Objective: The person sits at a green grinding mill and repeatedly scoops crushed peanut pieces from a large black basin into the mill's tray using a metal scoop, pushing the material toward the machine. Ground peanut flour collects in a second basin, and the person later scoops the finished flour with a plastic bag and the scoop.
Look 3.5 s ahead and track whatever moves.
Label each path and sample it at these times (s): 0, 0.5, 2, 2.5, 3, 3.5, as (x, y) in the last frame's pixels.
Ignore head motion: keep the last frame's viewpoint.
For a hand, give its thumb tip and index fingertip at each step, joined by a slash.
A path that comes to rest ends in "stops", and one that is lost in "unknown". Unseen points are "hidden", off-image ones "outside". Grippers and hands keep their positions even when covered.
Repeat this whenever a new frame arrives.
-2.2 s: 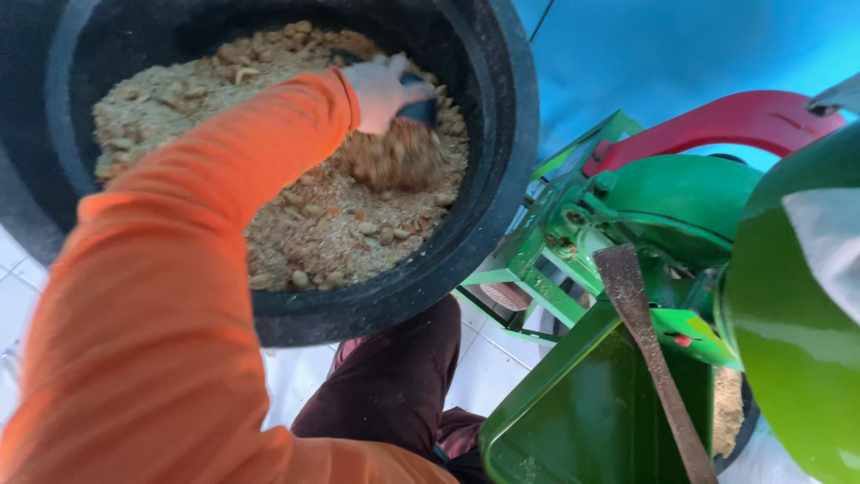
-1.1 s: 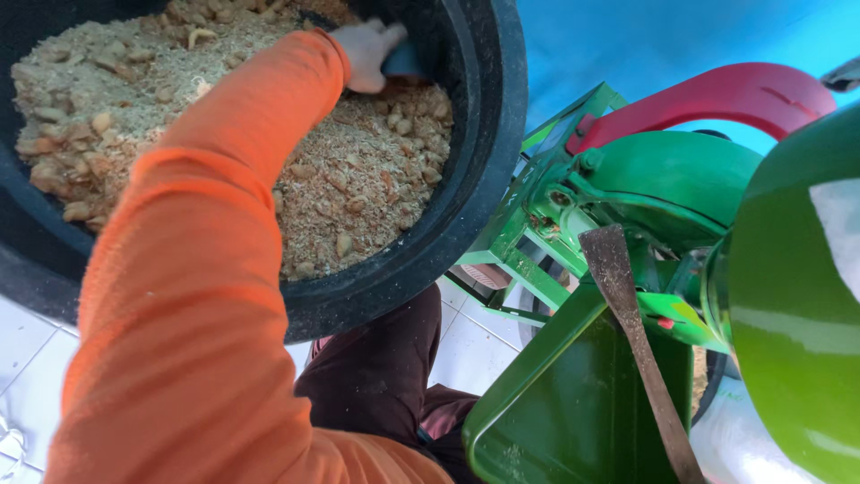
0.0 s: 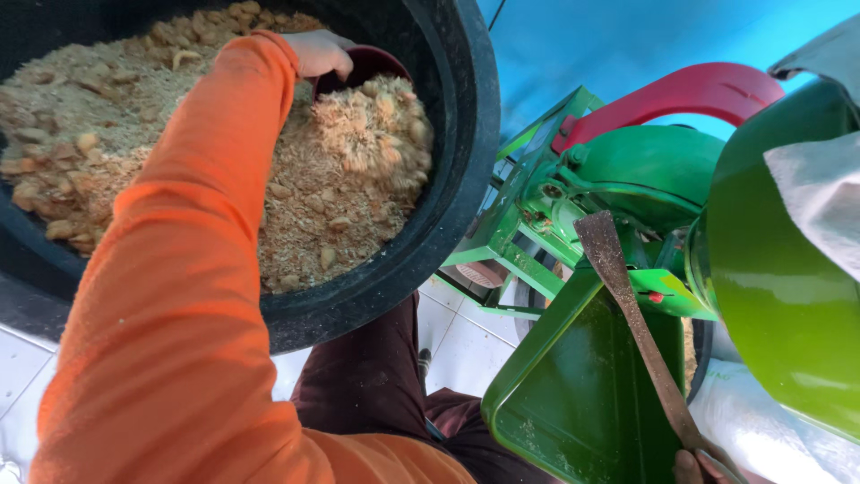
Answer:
black bowl with red interior: (363, 78) (315, 71) (658, 331) (692, 378) (695, 391) (611, 318)
long brown spatula: (645, 343) (653, 341) outside outside outside (751, 466)
left hand: (358, 73)/(364, 50) (302, 48)/(306, 55) (653, 344)/(671, 264) (643, 393)/(748, 370) (623, 391)/(745, 404) (558, 325)/(560, 254)
right hand: (690, 436)/(706, 407) (708, 438)/(709, 414) outside outside outside outside

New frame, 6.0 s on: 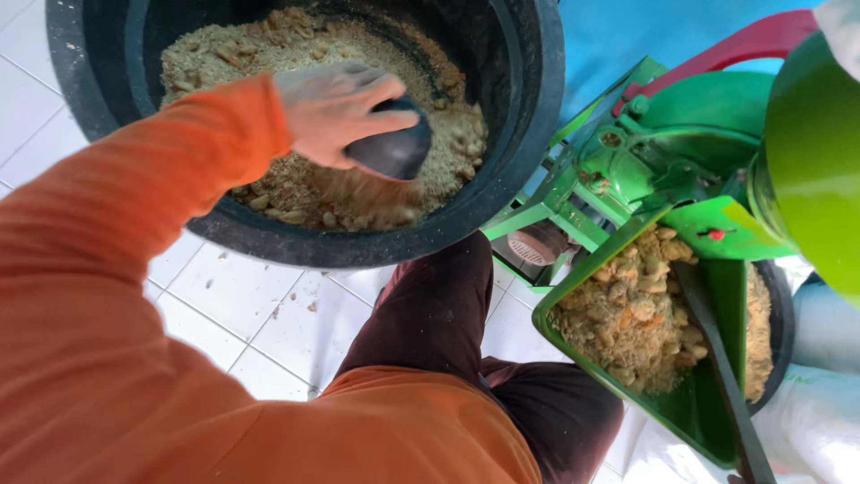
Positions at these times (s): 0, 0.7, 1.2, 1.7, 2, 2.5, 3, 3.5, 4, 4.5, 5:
black bowl with red interior: (390, 138) (368, 142) stops
long brown spatula: hidden (736, 449) (736, 449) (736, 449) (736, 449) (795, 473) (858, 433) (790, 409) (811, 442) (789, 428) (738, 363)

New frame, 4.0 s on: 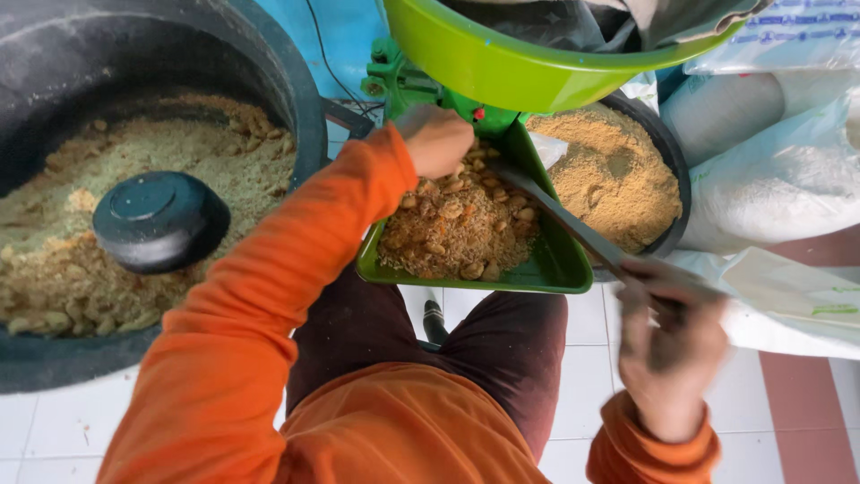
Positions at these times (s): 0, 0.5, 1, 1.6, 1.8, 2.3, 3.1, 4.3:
long brown spatula: (580, 231) (569, 230) (534, 205) (557, 231) (544, 216) (534, 227) stops
large black basin of crushed peanuts: (134, 188) (134, 188) (134, 188) (134, 188) (134, 188) (134, 188) (106, 212) (101, 204)
left hand: (444, 151)/(444, 149) (209, 231)/(191, 206) (196, 247)/(176, 226) (213, 246)/(191, 223) (208, 248)/(182, 224) (72, 247)/(33, 232) (97, 328)/outside (101, 326)/(7, 349)
right hand: (631, 287)/(661, 295) (605, 250)/(631, 259) (593, 250)/(606, 245) (590, 270)/(613, 276) (602, 274)/(616, 276) (603, 303)/(628, 283) (296, 256)/(274, 242) (250, 294)/(235, 277)

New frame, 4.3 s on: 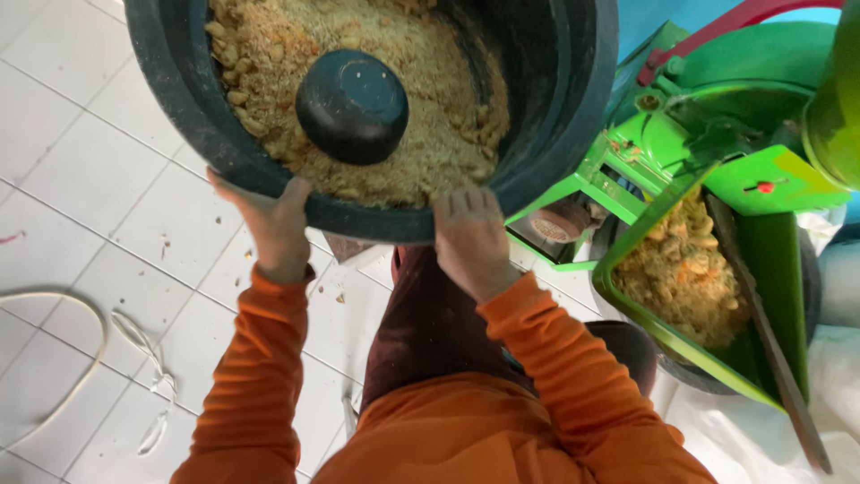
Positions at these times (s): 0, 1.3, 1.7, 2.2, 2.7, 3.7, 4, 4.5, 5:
long brown spatula: (766, 329) (766, 329) (766, 329) (838, 340) (815, 325) (819, 323) (792, 313) outside (816, 343)
large black basin of crushed peanuts: (370, 81) (346, 86) (459, 83) stops
left hand: (299, 185)/(216, 160) (358, 219)/(344, 211) (423, 288)/(418, 272) (641, 230)/(673, 223) (646, 202)/(635, 201) (638, 199)/(651, 203) (646, 225)/(665, 223) (672, 224)/(677, 227) (671, 204)/(682, 212)
right hand: (439, 230)/(441, 209) (382, 262)/(388, 222) (741, 367)/(797, 352) (849, 372)/(858, 378) (844, 361)/(850, 357) (829, 364)/outside (804, 354)/(844, 374) outside (832, 378)/outside

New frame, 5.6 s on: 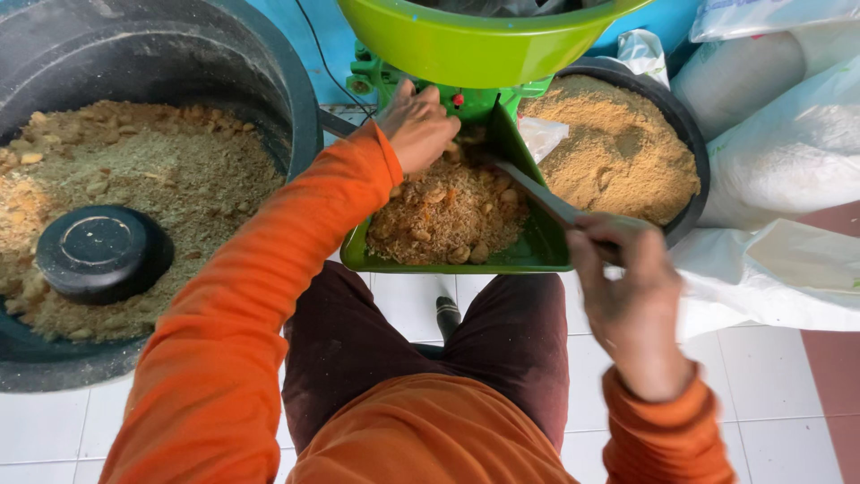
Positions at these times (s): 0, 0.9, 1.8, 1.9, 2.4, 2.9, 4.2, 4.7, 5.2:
long brown spatula: (551, 203) (528, 205) (609, 265) (630, 270) (549, 213) (500, 188) (514, 193) stops
left hand: (434, 139)/(436, 141) (436, 215)/(433, 182) (432, 228)/(429, 194) (433, 231)/(431, 196) (440, 236)/(435, 198) (445, 237)/(438, 194) (439, 233)/(431, 193) stops
right hand: (577, 237)/(605, 235) (550, 252)/(578, 249) (684, 334)/(753, 341) (700, 325)/(765, 335) (583, 259)/(619, 259) (510, 231)/(522, 221) (527, 241)/(527, 214) (519, 229)/(522, 204) (520, 230)/(522, 204)

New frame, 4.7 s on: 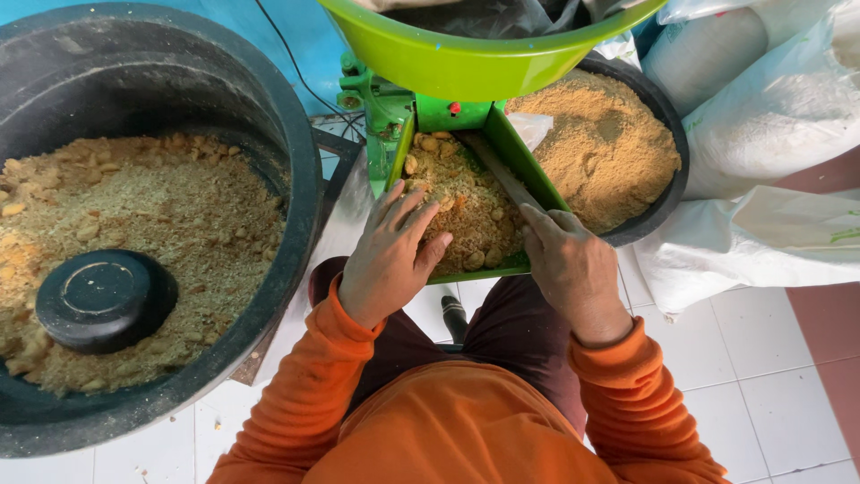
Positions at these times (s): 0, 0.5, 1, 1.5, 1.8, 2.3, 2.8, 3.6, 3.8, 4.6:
long brown spatula: (516, 191) (519, 193) (596, 226) (592, 225) (578, 216) (524, 196) (602, 221) (561, 228) (580, 220) (587, 186)
left hand: (449, 241)/(433, 204) (448, 241)/(434, 204) (451, 243)/(437, 204) (447, 243)/(433, 205) (446, 243)/(432, 206) (447, 242)/(434, 205) (442, 244)/(435, 209) (432, 213)/(437, 193) (426, 202)/(431, 189) (551, 140)/(551, 139)
right hand: (526, 229)/(526, 205) (528, 230)/(526, 205) (636, 269)/(636, 243) (636, 274)/(639, 249) (618, 267)/(621, 242) (546, 237)/(544, 214) (665, 306)/(671, 277) (636, 303)/(643, 281) (666, 304)/(673, 288) (629, 195)/(624, 202)

